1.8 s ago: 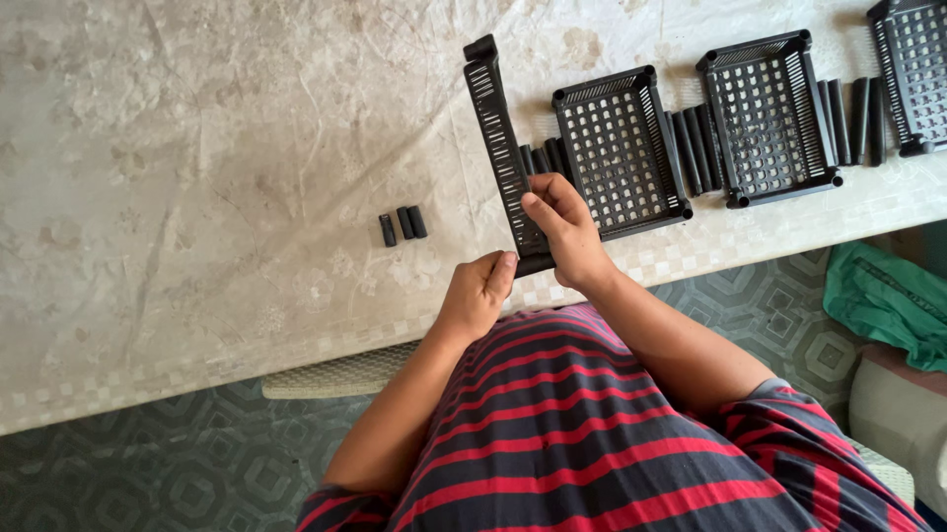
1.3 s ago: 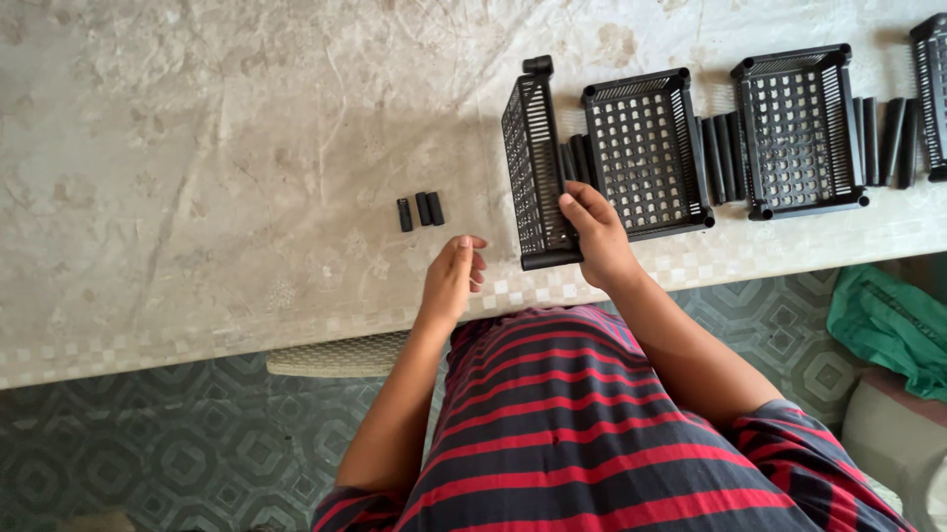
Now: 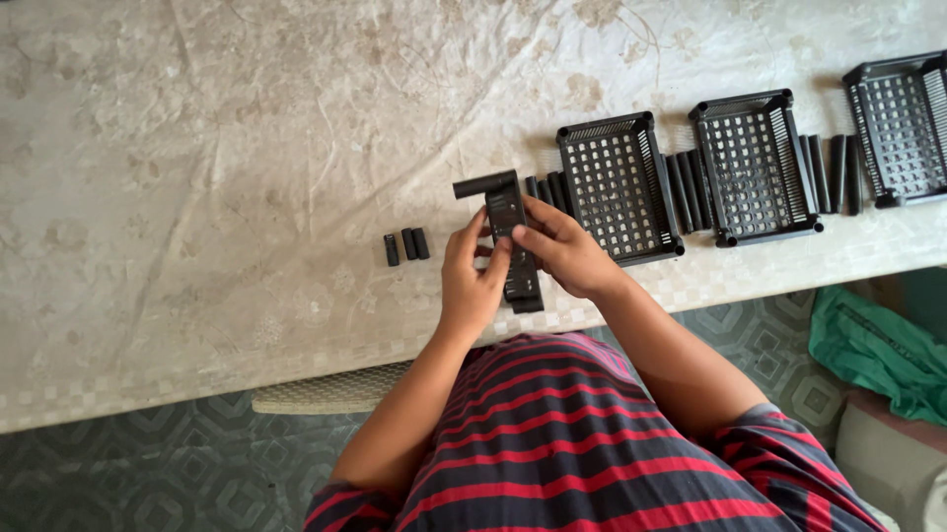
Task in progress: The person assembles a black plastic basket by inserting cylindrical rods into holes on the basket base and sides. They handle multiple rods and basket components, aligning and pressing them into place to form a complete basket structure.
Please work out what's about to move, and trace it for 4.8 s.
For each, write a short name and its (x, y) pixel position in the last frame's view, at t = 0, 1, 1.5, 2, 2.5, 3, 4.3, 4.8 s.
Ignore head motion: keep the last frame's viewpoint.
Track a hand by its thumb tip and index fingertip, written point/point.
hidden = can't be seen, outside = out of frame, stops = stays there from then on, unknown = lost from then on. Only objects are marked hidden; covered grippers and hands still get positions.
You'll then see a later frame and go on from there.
black plastic basket: (512, 244) (523, 217) (526, 213) (524, 212) (521, 210) stops
short black tube: (471, 188) (484, 162) (489, 155) (483, 156) (477, 156) (471, 157) (474, 154) (481, 150)
short black tube: (420, 244) (426, 238) (469, 257) (486, 277) (501, 284) (501, 284) (512, 277) (509, 276)
left hand: (508, 239)/(487, 201) (438, 247)/(417, 238) (471, 269)/(460, 247) (488, 289)/(479, 268) (503, 296)/(499, 272) (508, 292)/(502, 271) (514, 286)/(501, 268) (515, 280)/(505, 257)
right hand: (517, 231)/(505, 198) (543, 235)/(526, 219) (546, 231)/(529, 209) (542, 230)/(527, 212) (536, 229)/(521, 213) (535, 230)/(517, 208) (535, 227)/(517, 209) (540, 221)/(525, 204)

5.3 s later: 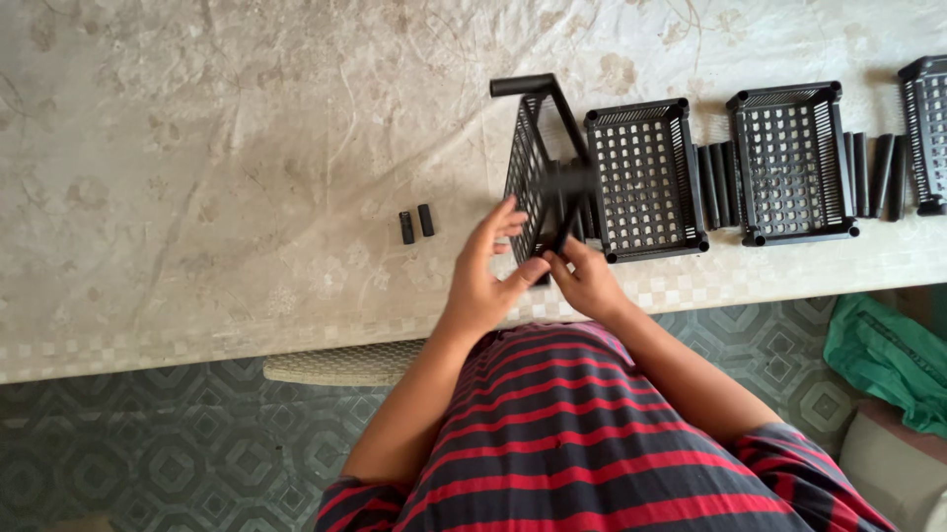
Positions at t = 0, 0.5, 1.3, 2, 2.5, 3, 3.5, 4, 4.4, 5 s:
black plastic basket: (545, 177) (526, 203) (537, 192) (525, 174) (524, 181) (524, 183) (522, 185) (522, 181) (517, 187) (550, 211)
short black tube: (502, 145) (495, 155) (503, 143) (495, 147) (492, 160) (495, 165) (493, 165) (490, 162) (486, 168) hidden
short black tube: (509, 87) (499, 123) (510, 105) (493, 84) (486, 92) (488, 97) (487, 95) (484, 93) (478, 99) (497, 120)
short black tube: (426, 220) (426, 220) (436, 215) (509, 254) (516, 250) (528, 244) (527, 242) (526, 240) (521, 248) (515, 184)
left hand: (543, 267)/(510, 202) (543, 267)/(520, 224) (440, 227)/(424, 220) (511, 267)/(507, 243) (520, 261)/(512, 237) (523, 252)/(516, 237) (517, 247)/(510, 232) (518, 242)/(511, 231) (526, 254)/(516, 234) (504, 223)/(484, 172)
right hand: (549, 257)/(547, 247) (533, 218)/(520, 210) (559, 246)/(555, 227) (557, 222)/(538, 227) (553, 219)/(537, 233) (545, 222)/(535, 236) (543, 223)/(532, 228) (542, 221)/(533, 221) (547, 221)/(539, 222) (556, 219)/(549, 202)

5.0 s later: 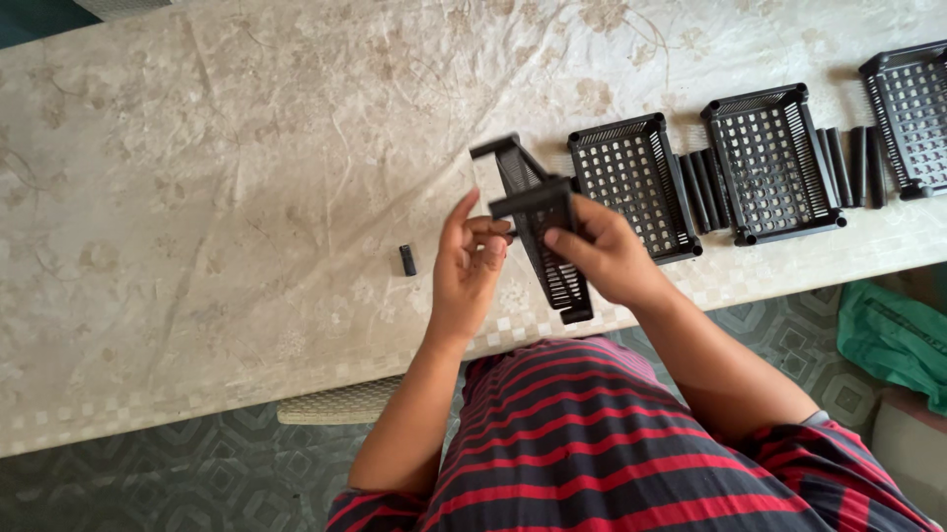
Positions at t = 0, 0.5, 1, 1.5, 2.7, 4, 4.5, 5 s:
black plastic basket: (545, 229) (522, 207) (527, 216) (524, 214) (508, 207) (505, 209) (500, 208) (511, 201)
short black tube: (485, 148) (482, 206) (482, 210) (485, 205) (470, 208) (465, 214) stops
short black tube: (507, 205) (487, 153) (499, 154) (489, 155) (458, 159) (448, 167) (441, 170) (450, 160)
short black tube: (407, 260) (407, 260) (403, 265) (477, 274) (504, 277) (509, 275) (506, 274) (519, 266)
left hand: (501, 244)/(477, 198) (530, 250)/(502, 223) (427, 271)/(399, 263) (482, 284)/(472, 260) (522, 281)/(506, 276) (518, 289)/(500, 264) (512, 281)/(498, 270) (533, 289)/(506, 251)
right hand: (551, 236)/(542, 220) (548, 217)/(529, 187) (543, 279)/(540, 270) (554, 275)/(549, 246) (542, 264)/(535, 240) (545, 258)/(536, 236) (539, 262)/(535, 242) (557, 248)/(548, 229)

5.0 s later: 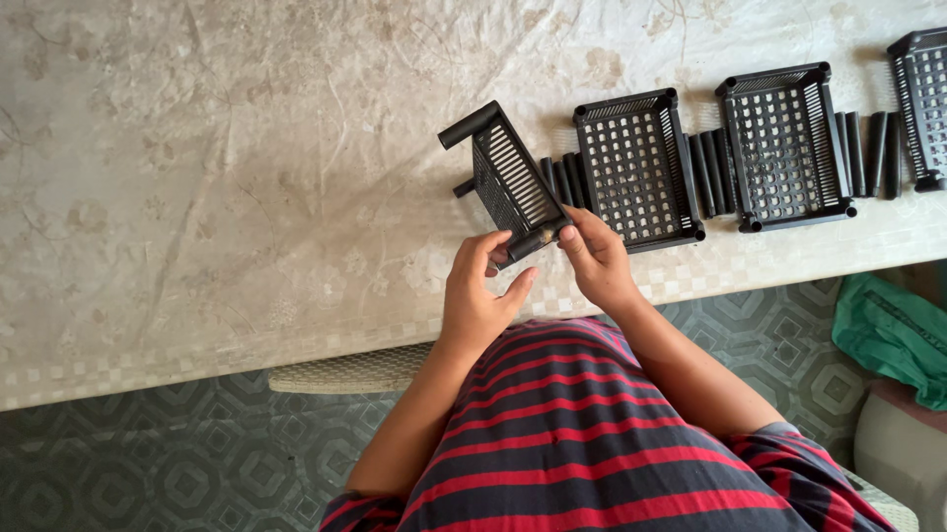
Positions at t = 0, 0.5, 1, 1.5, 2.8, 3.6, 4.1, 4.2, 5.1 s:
black plastic basket: (516, 179) (512, 181) (497, 177) (503, 187) (495, 228) (499, 227) (505, 223) (505, 223) (489, 231)
short black tube: (454, 133) (453, 136) (440, 124) (476, 105) hidden hidden hidden hidden hidden
short black tube: (521, 248) (517, 252) (488, 243) (460, 210) hidden hidden hidden hidden hidden
long black rod: (549, 179) (549, 179) (549, 179) (549, 179) (549, 179) (570, 186) (580, 151) (535, 159) (380, 122)
left hand: (534, 272)/(508, 232) (543, 263)/(521, 226) (526, 277)/(489, 228) (529, 272)/(491, 223) (454, 238)/(462, 234) (463, 249)/(442, 225) (483, 236)/(471, 212) (495, 224)/(488, 198) (414, 156)/(407, 146)
right hand: (562, 230)/(553, 210) (555, 245)/(552, 212) (523, 247)/(535, 244) (501, 252)/(503, 231) (555, 261)/(552, 228) (551, 230)/(576, 232) (567, 189)/(572, 184) (541, 204)/(541, 196) (485, 178)/(474, 155)

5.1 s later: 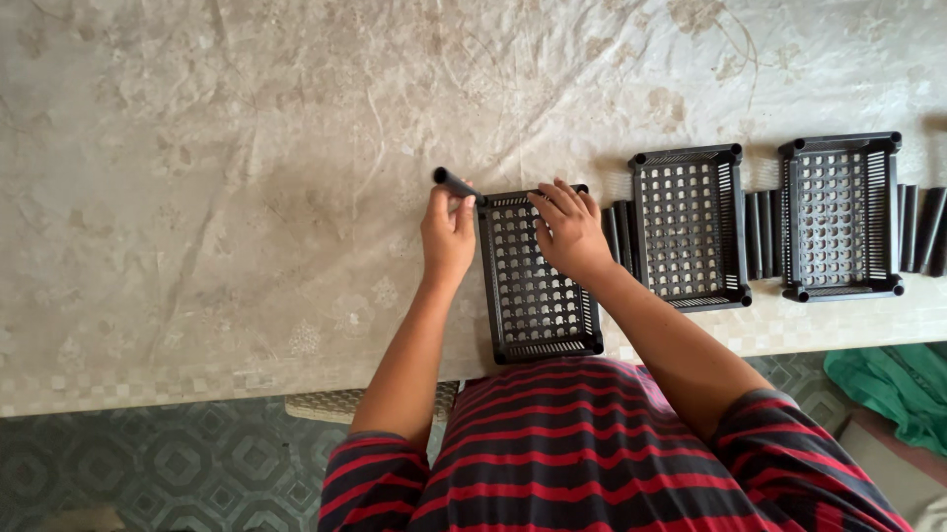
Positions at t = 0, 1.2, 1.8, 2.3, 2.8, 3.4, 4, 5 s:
long black rod: (456, 185) (483, 193) (480, 191) (484, 190) (491, 193) (470, 206) stops
long black rod: (610, 231) (610, 231) (610, 231) (610, 231) (610, 231) (610, 231) (603, 242) (598, 193)
left hand: (471, 197)/(464, 185) (484, 204)/(480, 183) (486, 204)/(482, 187) (489, 201)/(485, 190) (495, 203)/(488, 196) (535, 255)/(516, 232) (572, 287)/(569, 265) (570, 219)/(571, 185)
right hand: (543, 222)/(533, 196) (469, 199)/(486, 182) (469, 200)/(482, 182) (477, 195)/(480, 179) (493, 231)/(502, 170) (611, 251)/(626, 251) (604, 256)/(616, 255) (593, 200)/(600, 187)

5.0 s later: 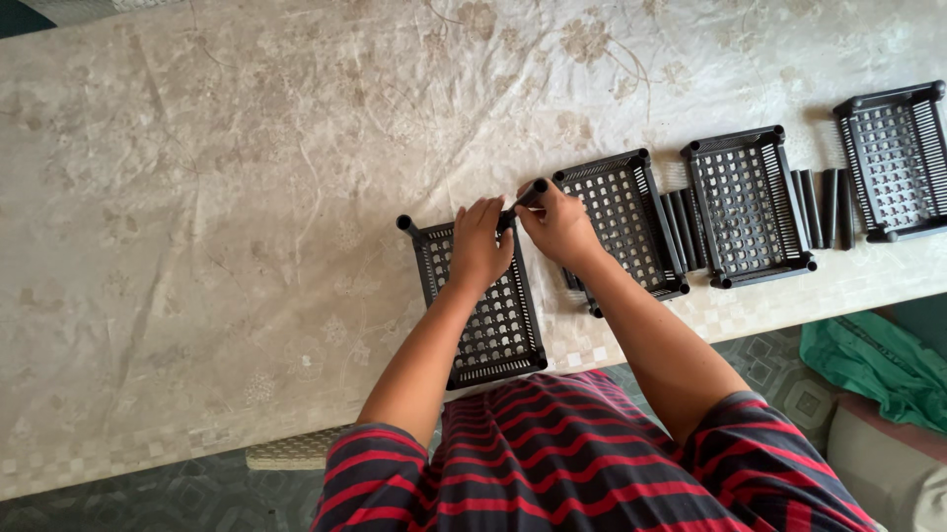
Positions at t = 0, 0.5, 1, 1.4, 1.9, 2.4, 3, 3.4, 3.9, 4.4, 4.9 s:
long black rod: (525, 201) (518, 203) (520, 197) (513, 208) (507, 207) (511, 205) (504, 202) (503, 197) (515, 207) (528, 217) (528, 217)
left hand: (506, 230)/(501, 197) (509, 222)/(511, 200) (508, 220)/(511, 204) (509, 225)/(507, 208) (508, 225)/(507, 204) (503, 227)/(504, 205) (489, 221)/(502, 212) (488, 217)/(500, 212) (491, 217)/(500, 211) (537, 316)/(517, 279) (558, 363)/(529, 338)
right hand: (519, 207)/(524, 194) (514, 212)/(515, 194) (513, 211)/(515, 191) (512, 218)/(514, 203) (505, 210)/(513, 195) (502, 207)/(518, 199) (490, 210)/(520, 207) (491, 208)/(526, 198) (500, 208)/(512, 202) (558, 237)/(567, 221) (532, 238)/(548, 215)

